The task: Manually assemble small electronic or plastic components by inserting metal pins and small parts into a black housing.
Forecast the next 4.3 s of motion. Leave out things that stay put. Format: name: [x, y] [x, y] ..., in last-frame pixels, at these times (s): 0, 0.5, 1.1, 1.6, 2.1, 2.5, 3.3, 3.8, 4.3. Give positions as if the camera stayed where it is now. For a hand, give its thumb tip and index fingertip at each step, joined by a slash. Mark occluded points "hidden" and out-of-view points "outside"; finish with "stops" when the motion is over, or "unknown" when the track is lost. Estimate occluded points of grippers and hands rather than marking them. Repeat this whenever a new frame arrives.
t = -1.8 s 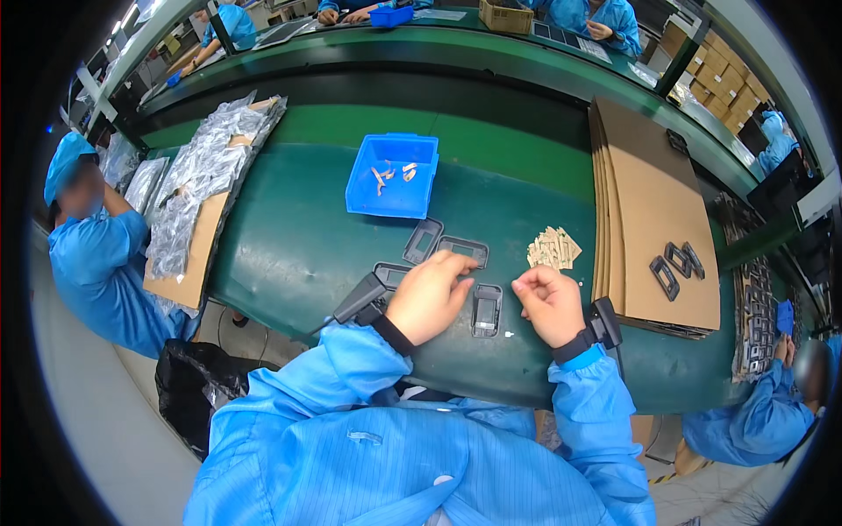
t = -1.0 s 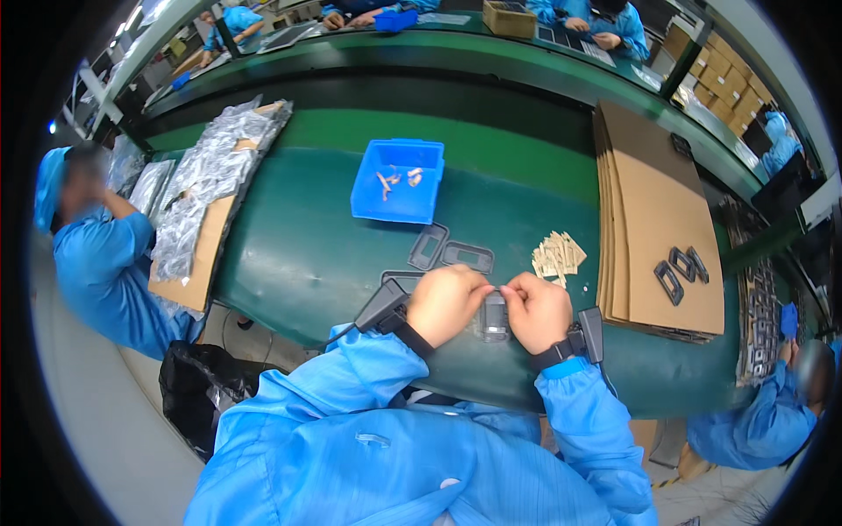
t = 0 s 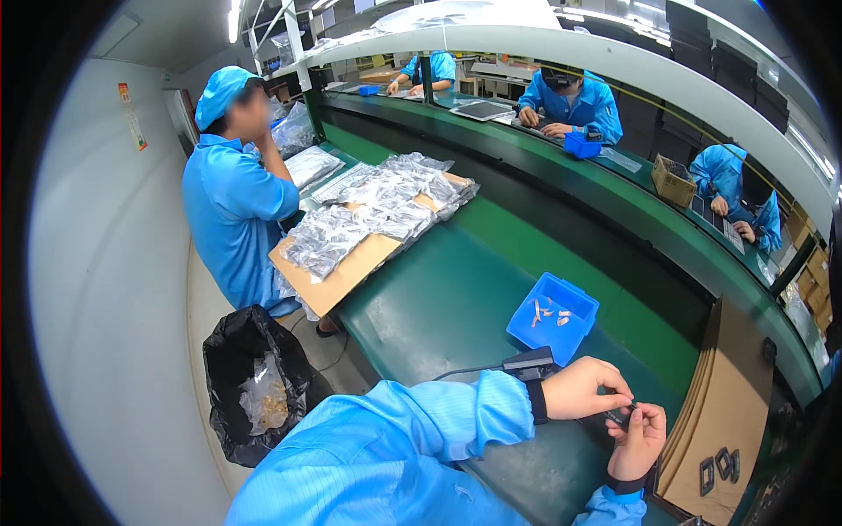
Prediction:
black plastic housing frame: [621, 417] [620, 404] [616, 405] [618, 399] [615, 408] [623, 398] [625, 414] stops
tan backing paper strip: hidden hidden [623, 405] [623, 396] [624, 399] [580, 321] hidden hidden hidden
left hand: [622, 405]/[627, 399] [619, 393]/[617, 382] [618, 388]/[616, 384] [618, 386]/[617, 382] [617, 389]/[615, 383] [568, 308]/[567, 306] [615, 416]/[627, 405] [612, 421]/[624, 408] [613, 420]/[624, 412]
right hand: [639, 409]/[638, 408] [626, 423]/[632, 423] [613, 425]/[628, 414] [609, 428]/[624, 412] [611, 428]/[627, 410] [627, 415]/[633, 396] stops

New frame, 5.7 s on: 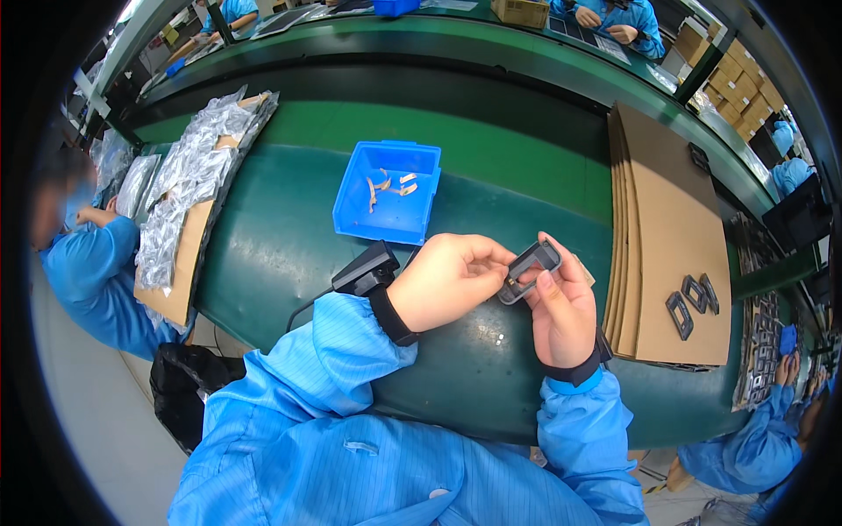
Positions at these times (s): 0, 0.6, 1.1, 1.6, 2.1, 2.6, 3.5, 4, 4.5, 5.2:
black plastic housing frame: [529, 272] [513, 266] [528, 278] [525, 266] [537, 265] hidden hidden [514, 255] [517, 279] [516, 284]
tan backing paper strip: hidden hidden hidden [539, 257] hidden hidden hidden [498, 227] [407, 179] hidden
left hand: [504, 272]/[513, 266] [513, 266]/[512, 249] [522, 268]/[511, 256] [511, 247]/[504, 238] [525, 263]/[518, 254] [529, 267]/[521, 262] [529, 278]/[521, 269] [476, 221]/[472, 220] [391, 178]/[393, 174] [406, 180]/[406, 179]
right hand: [539, 273]/[542, 236] [531, 274]/[529, 251] [554, 269]/[548, 255] [547, 270]/[546, 242] [541, 275]/[553, 232] [542, 274]/[551, 243] [539, 280]/[547, 256] [521, 286]/[532, 256] [534, 273]/[531, 259] [532, 274]/[523, 264]

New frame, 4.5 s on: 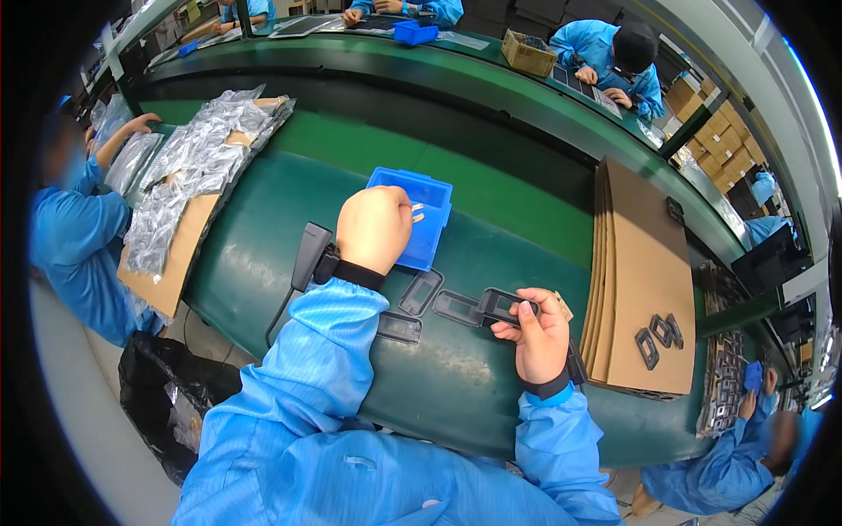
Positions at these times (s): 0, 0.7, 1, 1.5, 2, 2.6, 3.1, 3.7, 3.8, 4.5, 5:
black plastic housing frame: [508, 308] [507, 312] [503, 317] [510, 318] [505, 323] [514, 313] [506, 309] [642, 305] stops
left hand: [402, 205]/[402, 201] [415, 208]/[413, 207] [499, 289]/[509, 268] [508, 311]/[517, 294] [507, 310]/[519, 293] [502, 304]/[511, 293] [498, 284]/[497, 281] [475, 242]/[472, 242] [473, 239]/[471, 240] [462, 329]/[478, 307] [499, 330]/[504, 308]
right hand: [522, 304]/[520, 292] [521, 304]/[512, 296] [523, 306]/[514, 298] [522, 310]/[515, 300] [531, 306]/[521, 297] [553, 295]/[536, 295] [539, 294]/[530, 293] [660, 317]/[667, 323] [655, 317]/[662, 325] [538, 317]/[552, 304] [545, 327]/[552, 320]

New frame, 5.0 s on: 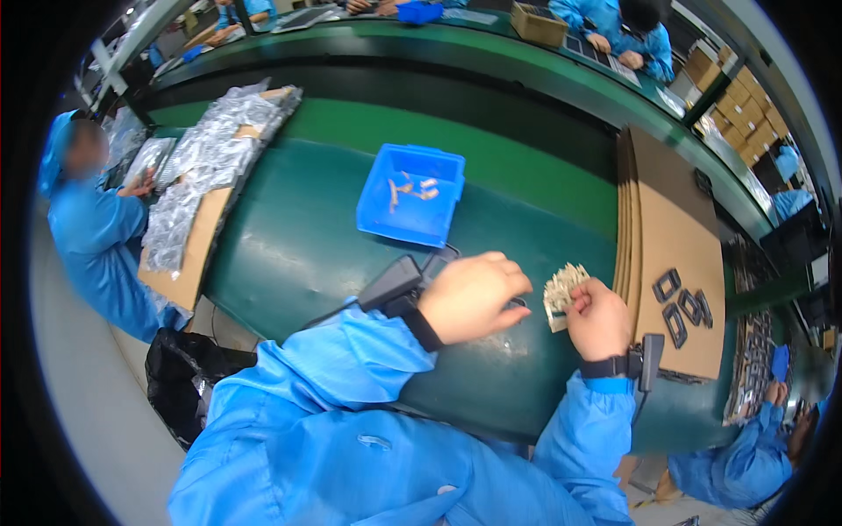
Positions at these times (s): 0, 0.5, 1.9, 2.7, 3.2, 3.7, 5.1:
U-shaped adhesive piece with tan backing: [558, 313] [537, 310] [538, 311] [548, 280] stops
left hand: [520, 312]/[525, 289] [535, 294]/[534, 285] [527, 301]/[528, 288] [440, 197]/[440, 193] [439, 201]/[434, 200] [445, 191]/[439, 194] [517, 287]/[523, 267]
right hand: [570, 307]/[577, 300] [548, 293]/[542, 296] [553, 287]/[547, 294] [543, 284]/[552, 264] [544, 284]/[553, 277] [544, 285]/[553, 284] [541, 295]/[552, 277]

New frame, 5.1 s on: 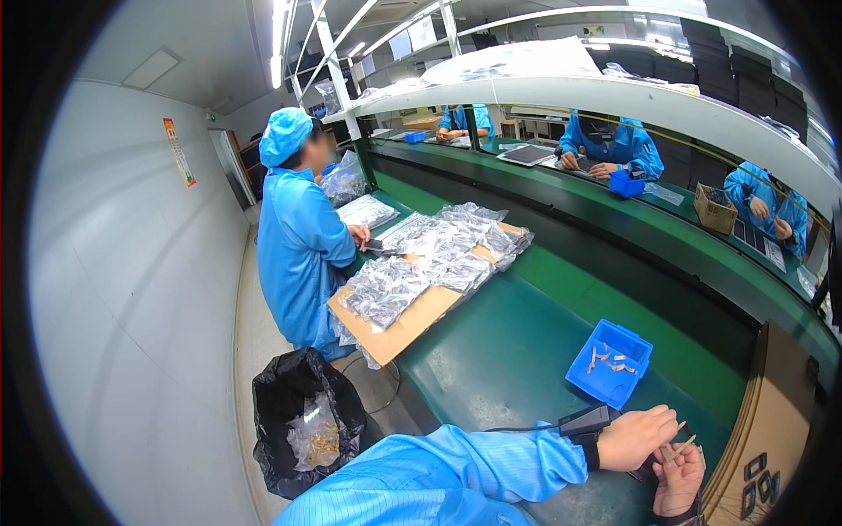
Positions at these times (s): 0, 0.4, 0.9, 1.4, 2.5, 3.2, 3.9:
U-shaped adhesive piece with tan backing: [679, 444] [679, 449] [679, 447] [681, 442] [685, 438] [694, 437] [693, 435]
left hand: [653, 448]/[664, 434] [660, 459]/[663, 453] [666, 456]/[662, 454] [664, 452]/[661, 450] [658, 445]/[659, 437] [667, 449]/[673, 437] [666, 452]/[669, 440]
right hand: [666, 458]/[678, 446] [669, 461]/[670, 450] [670, 457]/[670, 455] [672, 453]/[674, 457] [678, 454]/[679, 453] [691, 451]/[690, 450] [692, 452]/[691, 449]

